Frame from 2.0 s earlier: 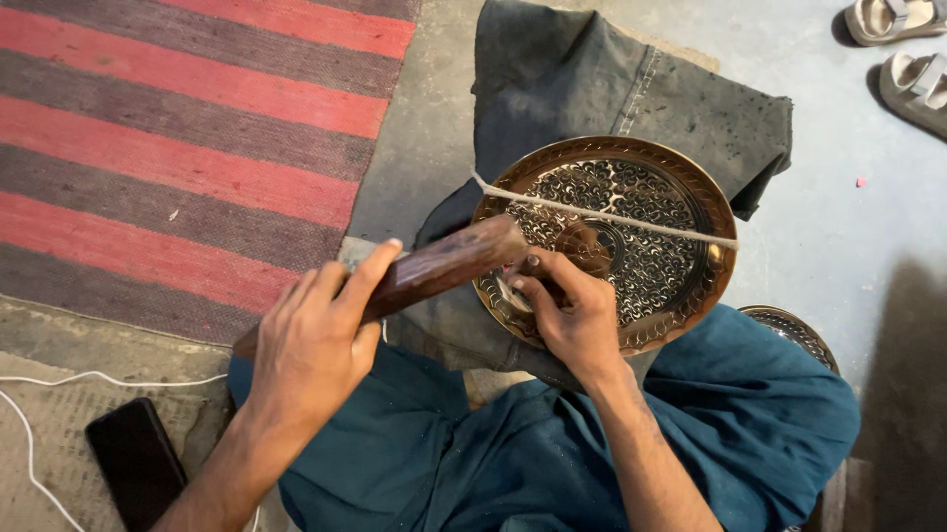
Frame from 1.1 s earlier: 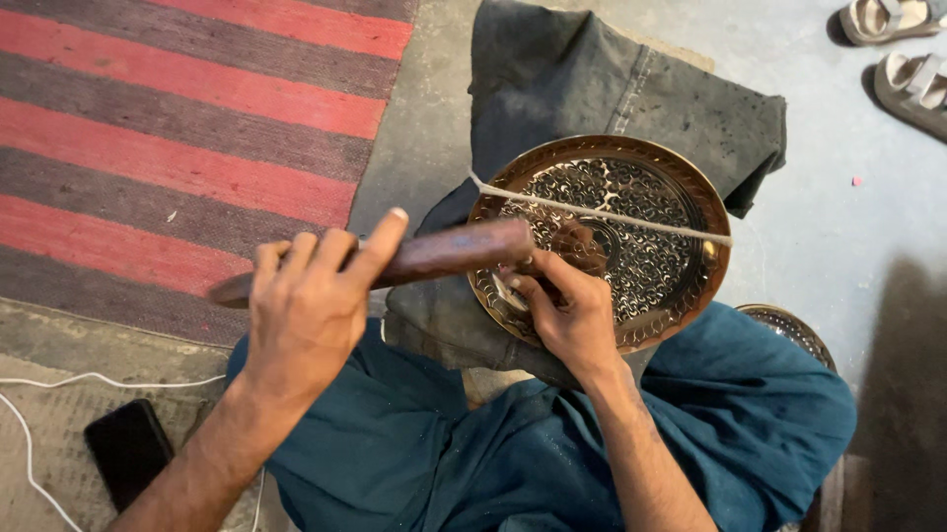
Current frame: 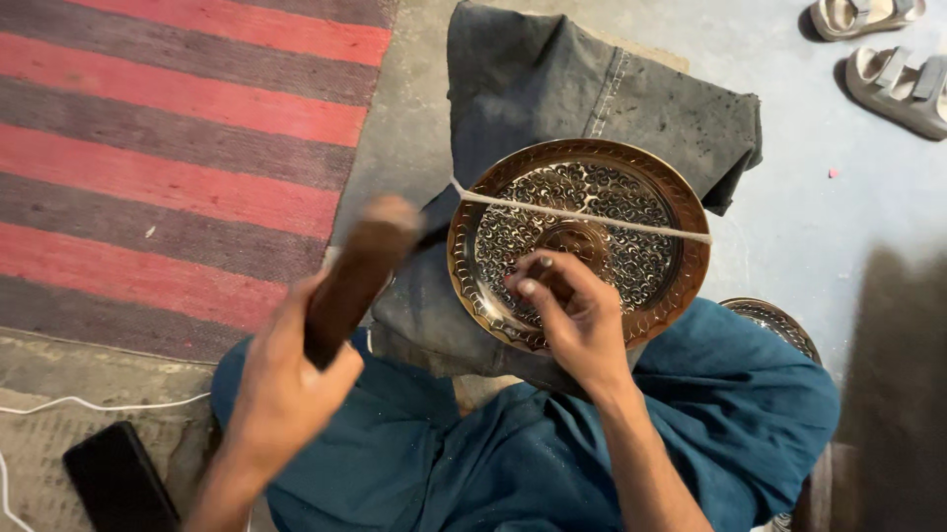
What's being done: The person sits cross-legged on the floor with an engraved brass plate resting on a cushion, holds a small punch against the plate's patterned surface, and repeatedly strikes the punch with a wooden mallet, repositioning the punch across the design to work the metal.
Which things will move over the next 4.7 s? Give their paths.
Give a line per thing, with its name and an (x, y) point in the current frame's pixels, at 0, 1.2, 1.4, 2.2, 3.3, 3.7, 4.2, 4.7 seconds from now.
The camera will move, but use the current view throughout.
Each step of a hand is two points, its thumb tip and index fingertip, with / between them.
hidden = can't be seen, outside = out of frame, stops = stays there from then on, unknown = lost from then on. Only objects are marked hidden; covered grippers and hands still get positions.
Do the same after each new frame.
wooden mallet: (349, 293) (397, 274) (372, 275) (390, 285) (379, 286) (361, 291) (364, 277) (369, 265)
small metal punch: (540, 267) (526, 273) (526, 273) (526, 274) (512, 276) (515, 276) stops
left hand: (349, 340)/(327, 271) (369, 317)/(411, 215) (352, 284)/(423, 222) (372, 328)/(403, 224) (352, 330)/(370, 234) (345, 302)/(398, 235) (353, 293)/(390, 221) (340, 310)/(361, 230)
right hand: (524, 286)/(522, 264) (515, 291)/(513, 271) (514, 291)/(517, 273) (513, 288)/(518, 264) (503, 292)/(502, 271) (506, 298)/(506, 275) (507, 294)/(502, 272) (513, 290)/(512, 262)

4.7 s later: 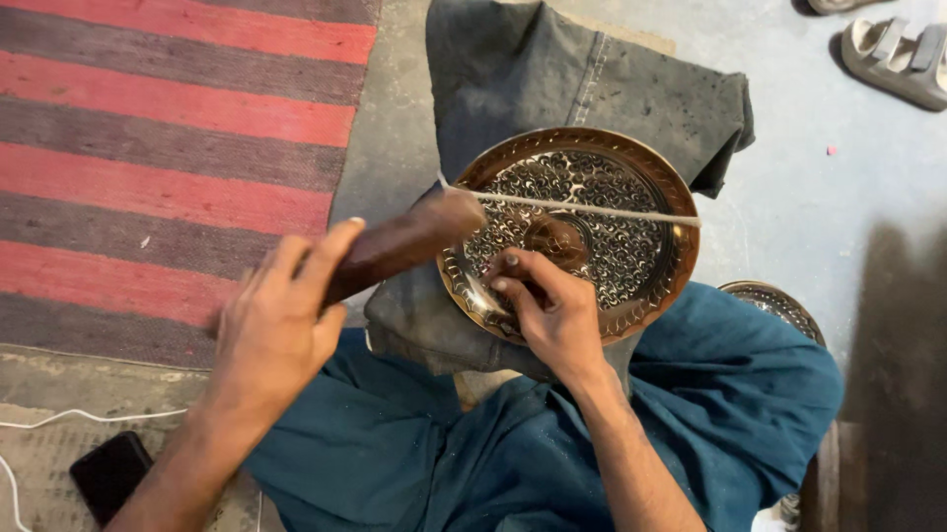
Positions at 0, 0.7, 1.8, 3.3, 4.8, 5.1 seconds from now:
wooden mallet: (360, 262) (366, 281) (386, 282) (363, 286) (374, 284) (379, 265)
left hand: (334, 306)/(349, 227) (355, 310)/(370, 228) (363, 325)/(386, 224) (351, 301)/(390, 236) (363, 305)/(378, 233) (372, 314)/(363, 227)
right hand: (503, 280)/(500, 253) (498, 287)/(491, 258) (507, 288)/(511, 262) (506, 292)/(505, 271) (508, 295)/(500, 265) (509, 295)/(501, 264)

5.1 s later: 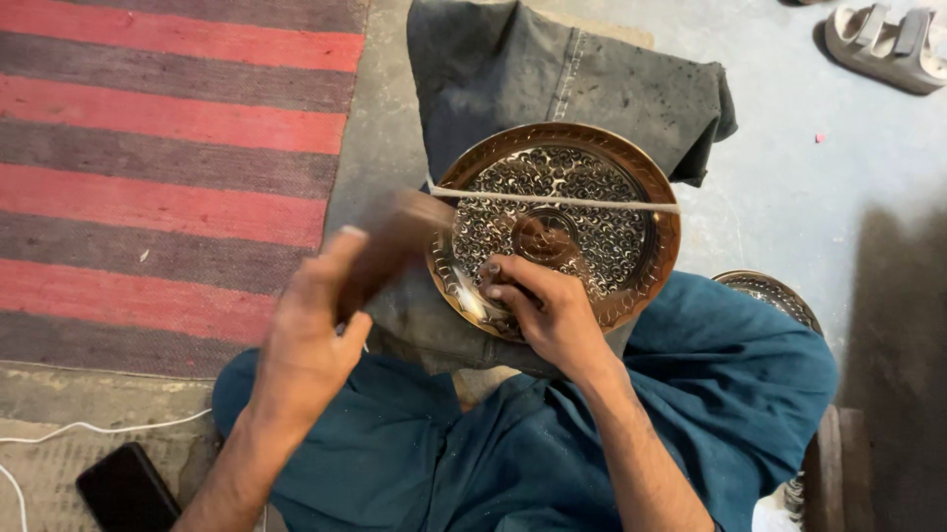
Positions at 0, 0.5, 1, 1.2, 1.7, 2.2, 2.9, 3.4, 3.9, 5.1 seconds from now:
wooden mallet: (370, 266) (383, 288) (383, 275) (381, 294) (367, 294) (391, 279) (374, 297) (374, 296) (373, 290) (383, 305)
left hand: (366, 313)/(353, 230) (370, 342)/(358, 262) (370, 325)/(373, 229) (363, 324)/(393, 237) (355, 311)/(389, 244) (374, 322)/(375, 238) (359, 312)/(384, 249) (361, 311)/(382, 248) (361, 315)/(373, 246) (369, 326)/(385, 258)

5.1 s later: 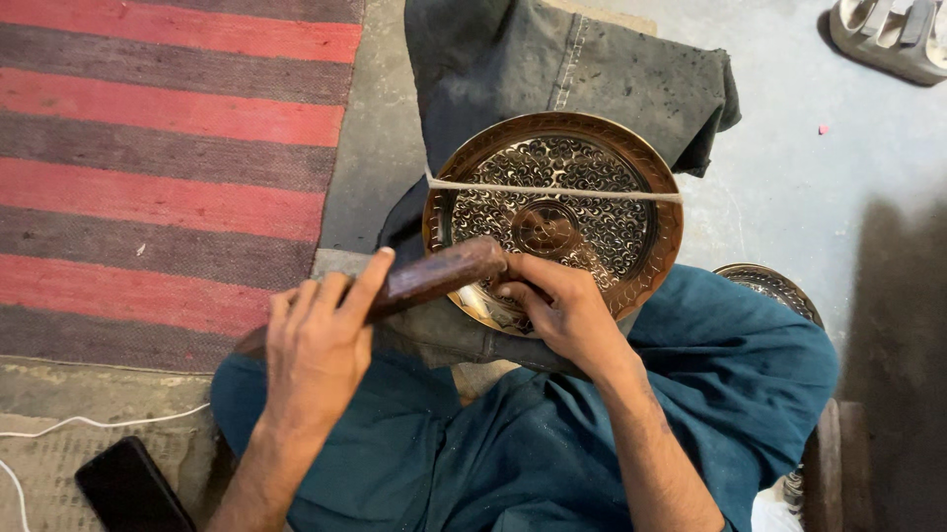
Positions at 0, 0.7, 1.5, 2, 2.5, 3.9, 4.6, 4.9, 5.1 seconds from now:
wooden mallet: (379, 299) (282, 351) (400, 265) (382, 296) (385, 292) (383, 288) (360, 331) (448, 412) (464, 433)
small metal punch: hidden (530, 264) (523, 269) (521, 269) hidden hidden (675, 261) (784, 257) (749, 275)
left hand: (366, 320)/(381, 252) (409, 342)/(364, 296) (383, 323)/(369, 235) (369, 313)/(391, 241) (370, 304)/(398, 241) (369, 300)/(396, 239) (376, 385)/(338, 324) (460, 464)/(414, 396) (480, 473)/(447, 397)
right hand: (506, 291)/(493, 258) (520, 282)/(515, 265) (519, 286)/(514, 261) (518, 286)/(515, 261) (522, 283)/(515, 257) (523, 288)/(516, 262) (656, 265)/(664, 244) (773, 259)/(787, 249) (741, 259)/(744, 252)

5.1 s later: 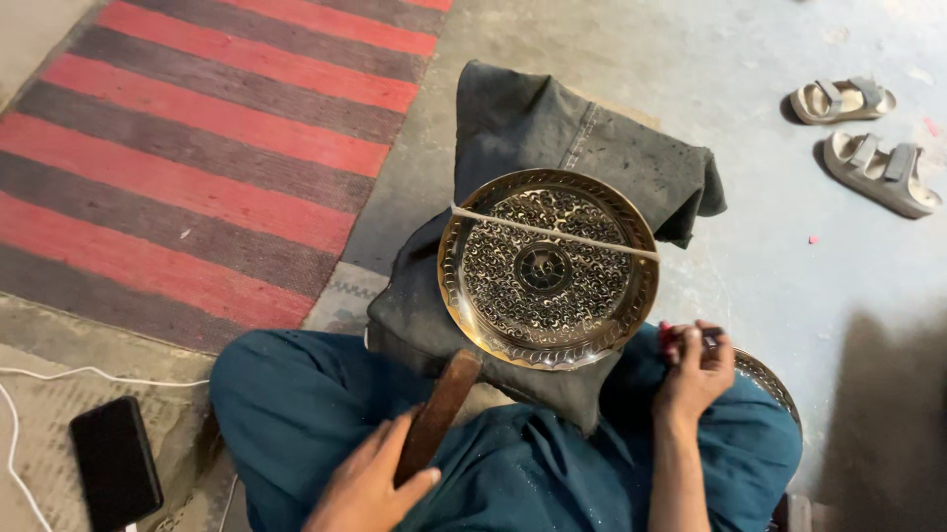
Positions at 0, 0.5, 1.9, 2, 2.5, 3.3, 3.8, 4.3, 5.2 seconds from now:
wooden mallet: (423, 436) (440, 473) (372, 355) (345, 357) (427, 344) (410, 353) (421, 342) (413, 353) (423, 345)
small metal punch: (698, 340) hidden (530, 290) (528, 290) (520, 297) (527, 307) (531, 313) hidden hidden
left hand: (430, 476)/(415, 401) (427, 518)/(430, 493) (435, 399)/(405, 355) (442, 372)/(410, 330) (415, 399)/(401, 325) (402, 373)/(414, 306) (416, 375)/(400, 304) (402, 363)/(427, 308) (415, 362)/(416, 306)
right hand: (693, 325)/(696, 319) (605, 342)/(610, 319) (522, 311)/(519, 292) (519, 311)/(517, 294) (513, 314)/(511, 297) (523, 329)/(521, 308) (527, 332)/(524, 311) stops

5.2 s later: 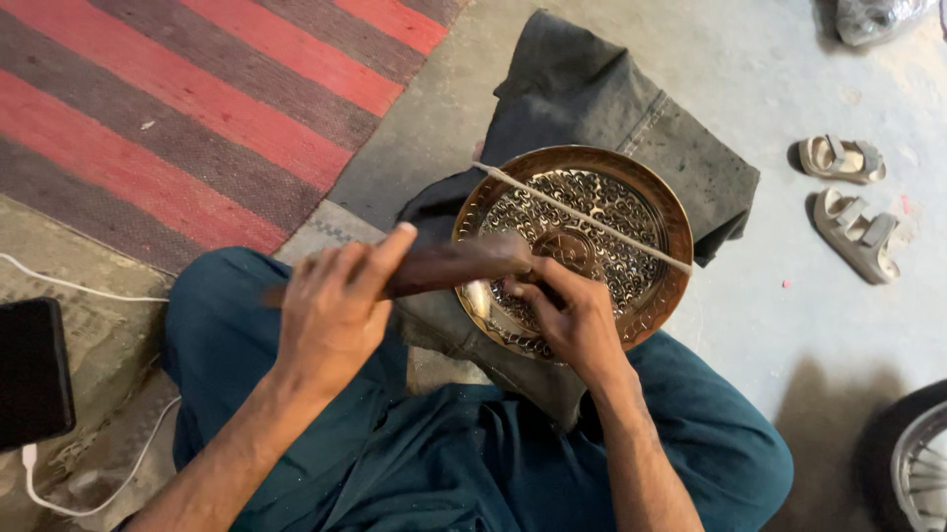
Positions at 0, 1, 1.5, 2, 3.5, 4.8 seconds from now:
wooden mallet: (402, 273) (404, 285) (423, 308) (416, 295) stops
left hand: (387, 292)/(406, 225) (427, 348)/(406, 301) (392, 360)/(401, 276) (391, 330)/(407, 251) (402, 318)/(423, 249) (402, 316)/(419, 247)
right hand: (517, 289)/(515, 265) (533, 291)/(532, 271) (524, 296)/(528, 273) (525, 298)/(528, 275) (529, 303)/(531, 282) (531, 305)/(531, 284)

